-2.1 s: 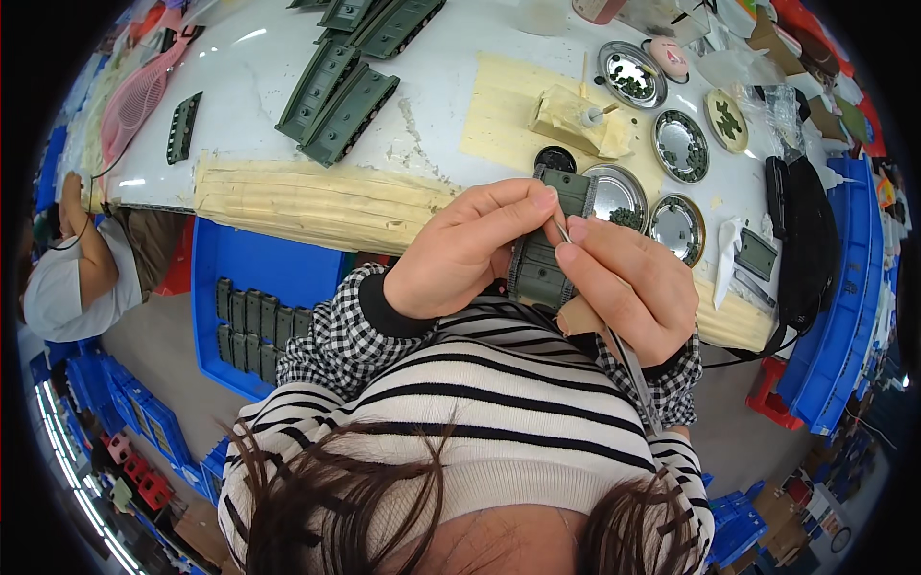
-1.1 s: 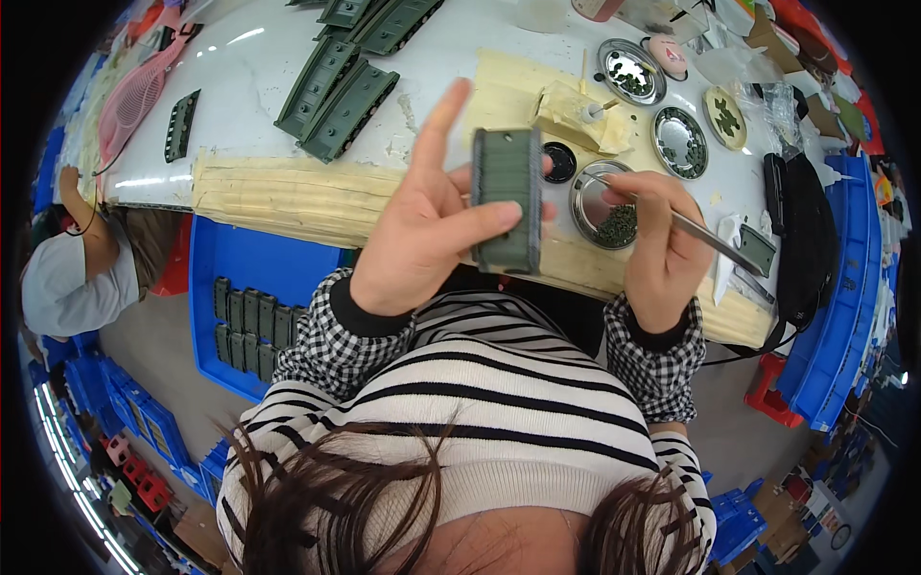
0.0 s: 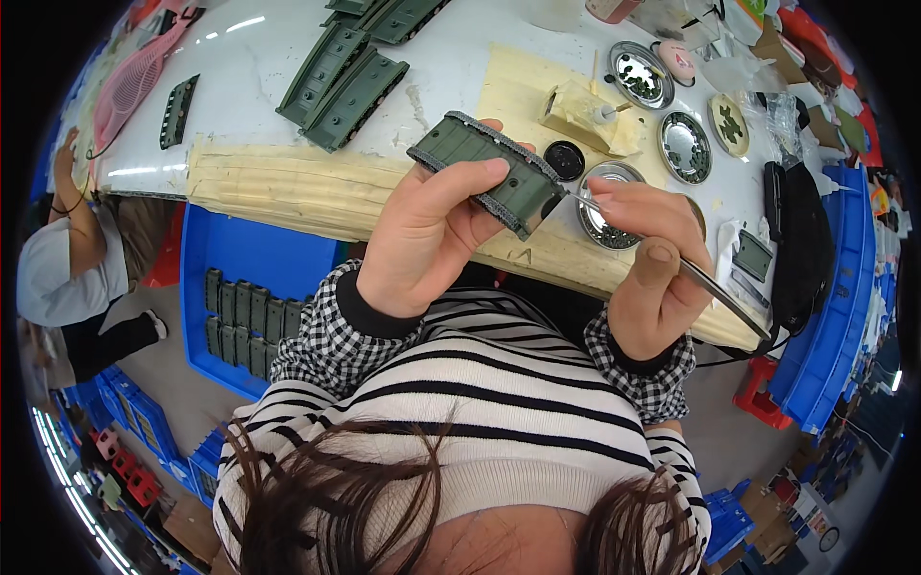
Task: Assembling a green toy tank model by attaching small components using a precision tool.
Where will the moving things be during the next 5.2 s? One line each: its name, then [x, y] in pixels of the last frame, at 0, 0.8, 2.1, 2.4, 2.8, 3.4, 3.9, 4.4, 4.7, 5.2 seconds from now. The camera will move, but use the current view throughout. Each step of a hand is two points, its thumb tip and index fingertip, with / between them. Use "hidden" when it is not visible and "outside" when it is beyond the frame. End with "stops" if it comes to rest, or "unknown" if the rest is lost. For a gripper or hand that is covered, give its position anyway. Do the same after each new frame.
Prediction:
green toy tank hull: [486, 171] [491, 176] [508, 181] [502, 181] [511, 186] [520, 193] [518, 193] [517, 192] [489, 167] [477, 174]
metal tweezers: [673, 262] [669, 260] [664, 276] [658, 281] [652, 313] [660, 319] [655, 316] [653, 315] [743, 288] [658, 238]
left hand: [489, 161]/[498, 129] [492, 168]/[505, 135] [498, 171]/[517, 145] [498, 173]/[512, 142] [498, 176]/[530, 138] [511, 180]/[540, 146] [507, 184]/[538, 145] [504, 181]/[531, 140] [495, 164]/[503, 114] [490, 176]/[473, 108]
right hand: [640, 228]/[607, 208] [611, 226]/[594, 210] [620, 244]/[600, 219] [603, 240]/[593, 221] [584, 293]/[598, 251] [588, 304]/[603, 265] [583, 299]/[600, 254] [585, 292]/[601, 256] [695, 262]/[680, 228] [613, 220]/[612, 214]

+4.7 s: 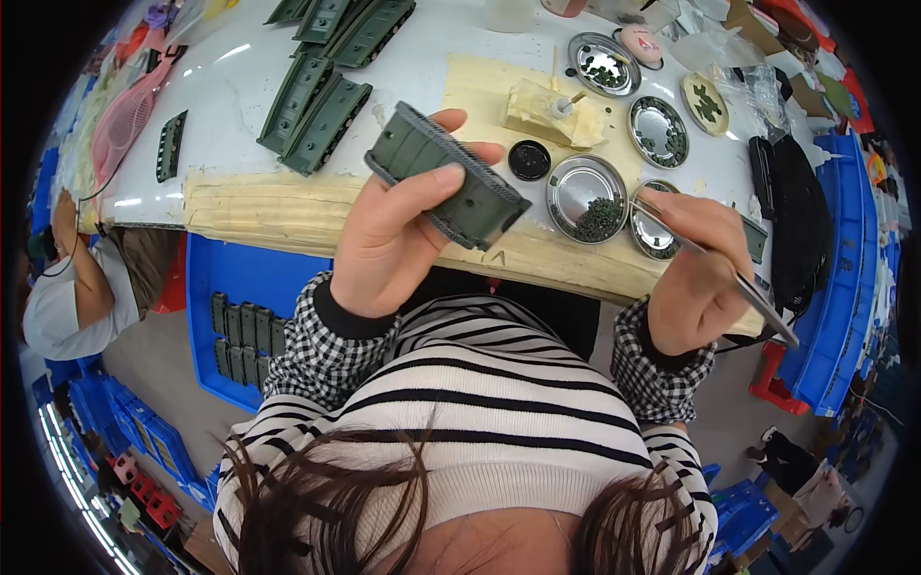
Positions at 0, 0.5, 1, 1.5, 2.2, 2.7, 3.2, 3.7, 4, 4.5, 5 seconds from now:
green toy tank hull: [446, 175] [439, 184] [483, 215] [535, 249] [536, 258] [503, 223] [420, 191] [430, 188] [440, 177] [446, 177] [448, 177]
metal tweezers: [719, 267] [633, 227] [662, 238] [644, 283] [653, 254] [681, 229] [615, 191] [620, 193] [641, 271] [604, 277] [598, 285]
left hand: [447, 172]/[457, 123] [448, 184]/[432, 120] [473, 185]/[493, 199] [516, 188]/[526, 233] [512, 184]/[526, 235] [490, 201]/[515, 180] [421, 193]/[426, 132] [417, 175]/[421, 141] [426, 163]/[444, 133] [444, 167]/[454, 132] [449, 169]/[456, 133]
right hand: [662, 245]/[644, 212] [585, 214]/[584, 209] [613, 210]/[602, 202] [570, 262]/[569, 226] [601, 246]/[569, 216] [653, 201]/[604, 189] [566, 169]/[560, 163] [574, 166]/[564, 162] [587, 234]/[557, 218] [538, 253]/[519, 230] [528, 258]/[513, 233]

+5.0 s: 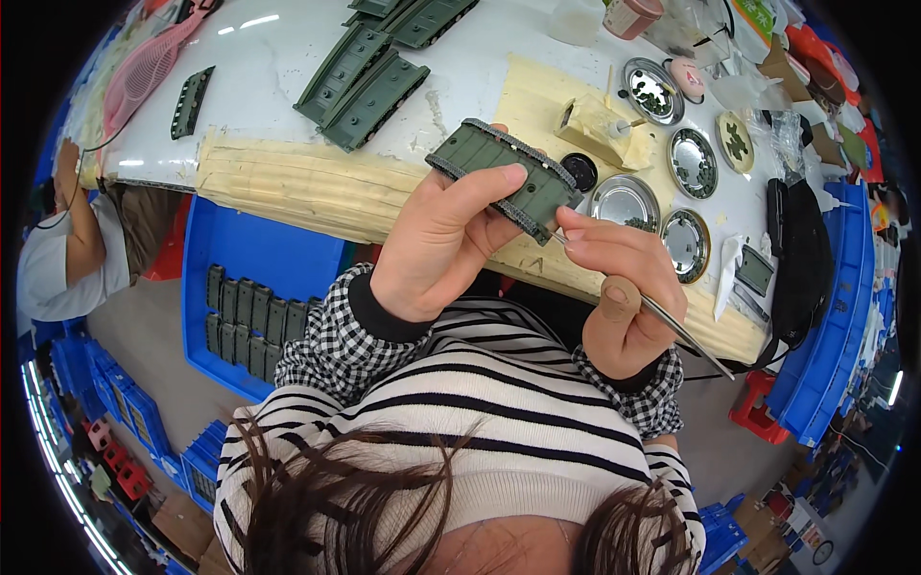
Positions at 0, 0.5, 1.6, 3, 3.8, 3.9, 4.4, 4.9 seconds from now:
green toy tank hull: [505, 177] [510, 178] [532, 159] [559, 282] [534, 215] [531, 217] [542, 226] [544, 234]
metal tweezers: [646, 303] [648, 318] [692, 316] [748, 282] [732, 180] [722, 194] [619, 313] [565, 353]
left hand: [511, 169]/[515, 134] [511, 171]/[518, 130] [441, 108]/[545, 142] [534, 314]/[581, 250] [541, 236]/[535, 145] [539, 230]/[538, 146] [538, 230]/[545, 245] [542, 233]/[544, 252]
right hand: [582, 269]/[573, 243] [580, 286]/[578, 254] [693, 332]/[672, 247] [767, 284]/[723, 226] [706, 169]/[710, 167] [719, 190]/[725, 184] [561, 258]/[579, 242] [579, 281]/[574, 250]

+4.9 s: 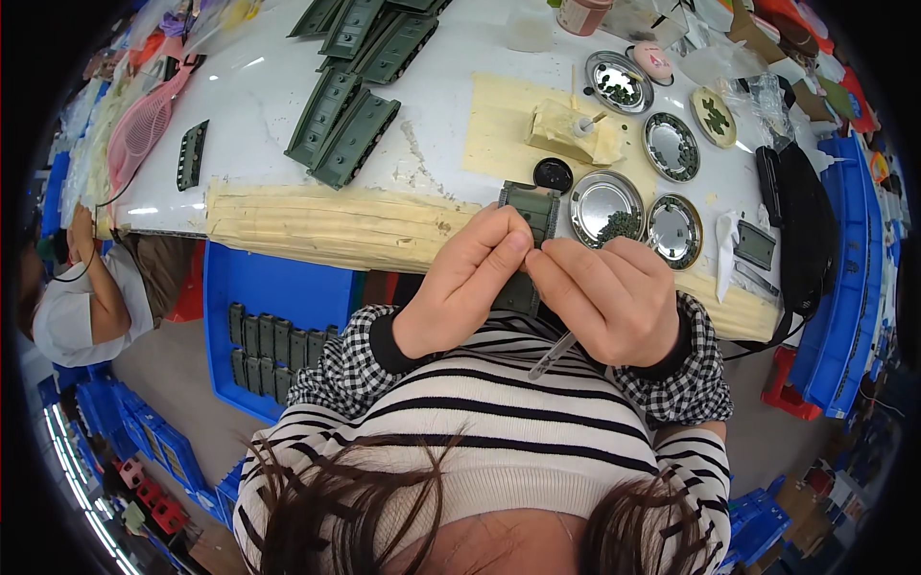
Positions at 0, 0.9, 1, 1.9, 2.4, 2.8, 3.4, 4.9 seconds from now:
green toy tank hull: [524, 241] [535, 248] [535, 249] [538, 248] [526, 247] [522, 256] [528, 262] [533, 260]
metal tweezers: [555, 352] [629, 290] [628, 290] [634, 306] [725, 252] [689, 240] [566, 339] [590, 335]
left hand: [521, 241]/[528, 259] [538, 268]/[522, 165] [537, 268]/[523, 168] [537, 269]/[524, 176] [535, 257]/[519, 167] [528, 258]/[532, 194] [520, 239]/[539, 262] [530, 273]/[544, 184]
right hand: [563, 281]/[550, 252] [597, 231]/[598, 206] [598, 230]/[597, 205] [589, 235]/[590, 205] [691, 228]/[702, 218] [686, 235]/[693, 228] [551, 276]/[552, 249] [562, 246]/[557, 224]

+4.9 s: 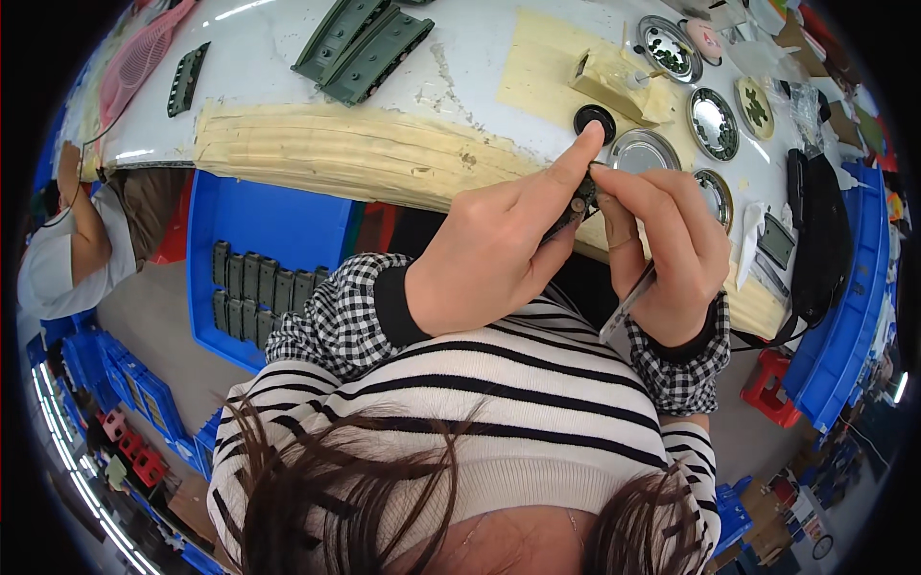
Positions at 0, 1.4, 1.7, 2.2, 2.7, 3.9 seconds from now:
green toy tank hull: [573, 208] [543, 208] [544, 204] [542, 150] [540, 181] [551, 164]
metal tweezers: [629, 300] [743, 195] [756, 193] [741, 199] [725, 206] hidden
thin wooden glue pick: [652, 75] [650, 122] [660, 120] [668, 84] [634, 109] [658, 71]
left hand: [563, 223]/[601, 126] [537, 143]/[592, 145] [532, 136]/[594, 140] [542, 161]/[553, 87] [553, 198]/[581, 127] [501, 120]/[567, 119]
right hand: [606, 197]/[610, 170] [692, 119]/[668, 103] [706, 114]/[685, 101] [706, 89]/[706, 83] [661, 118]/[647, 110] [651, 148]/[668, 98]

